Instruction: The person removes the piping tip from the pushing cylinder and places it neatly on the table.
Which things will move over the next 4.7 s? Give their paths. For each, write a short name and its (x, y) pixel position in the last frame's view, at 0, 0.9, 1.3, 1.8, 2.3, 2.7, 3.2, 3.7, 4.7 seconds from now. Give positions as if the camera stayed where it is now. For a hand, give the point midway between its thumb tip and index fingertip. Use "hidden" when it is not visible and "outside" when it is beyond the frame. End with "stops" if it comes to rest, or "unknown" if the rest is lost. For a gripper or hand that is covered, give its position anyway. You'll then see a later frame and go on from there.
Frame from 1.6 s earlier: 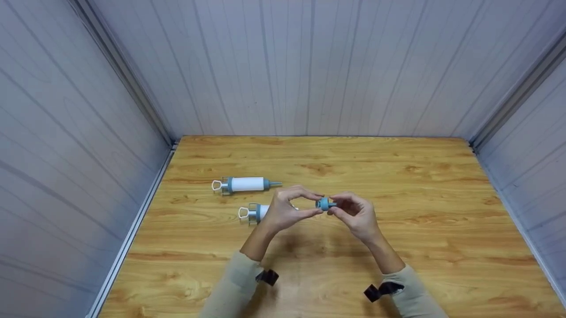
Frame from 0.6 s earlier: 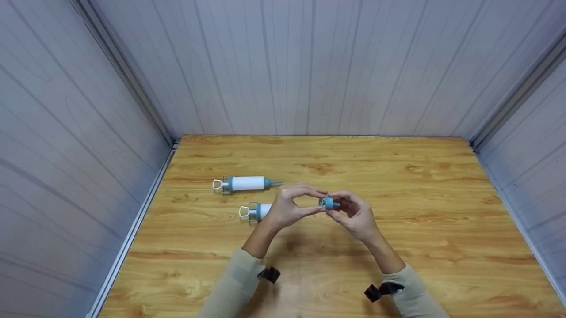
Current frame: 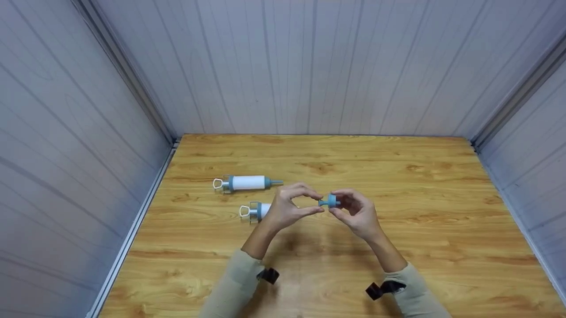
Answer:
small blue piping tip: (327, 202) (326, 201) (333, 198) (343, 195) (350, 197) (354, 202) (354, 205) (352, 211) (348, 215)
blue coupler ring: (333, 201) (348, 198) (364, 196) (378, 193) (386, 193) (388, 197) (393, 202) (394, 208) (395, 213)
left hand: (320, 203) (317, 201) (324, 198) (334, 194) (342, 197) (347, 202) (347, 204) (345, 211) (341, 214)
right hand: (329, 201) (345, 197) (359, 195) (373, 192) (382, 193) (386, 196) (390, 201) (390, 207) (391, 211)

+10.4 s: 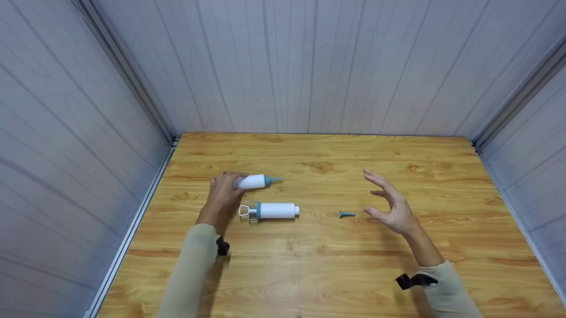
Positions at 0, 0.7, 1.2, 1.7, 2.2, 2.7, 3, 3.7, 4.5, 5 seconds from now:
white piping cylinder with plunger: (248, 182) (248, 182) (250, 183) (256, 184) (263, 186) (273, 191) (280, 194) (302, 202) (317, 210) (317, 214)
blue nozzle with screw collar: (271, 180) (271, 180) (273, 180) (281, 180) (289, 183) (300, 189) (309, 192) (330, 202) (345, 210) (347, 214)
left hand: (243, 181) (242, 181) (244, 181) (252, 181) (259, 183) (270, 189) (277, 192) (296, 200) (308, 207) (310, 211)
right hand: (363, 191) (364, 188) (365, 188) (362, 188) (356, 194) (351, 200) (347, 203) (342, 203) (339, 207) (337, 212)

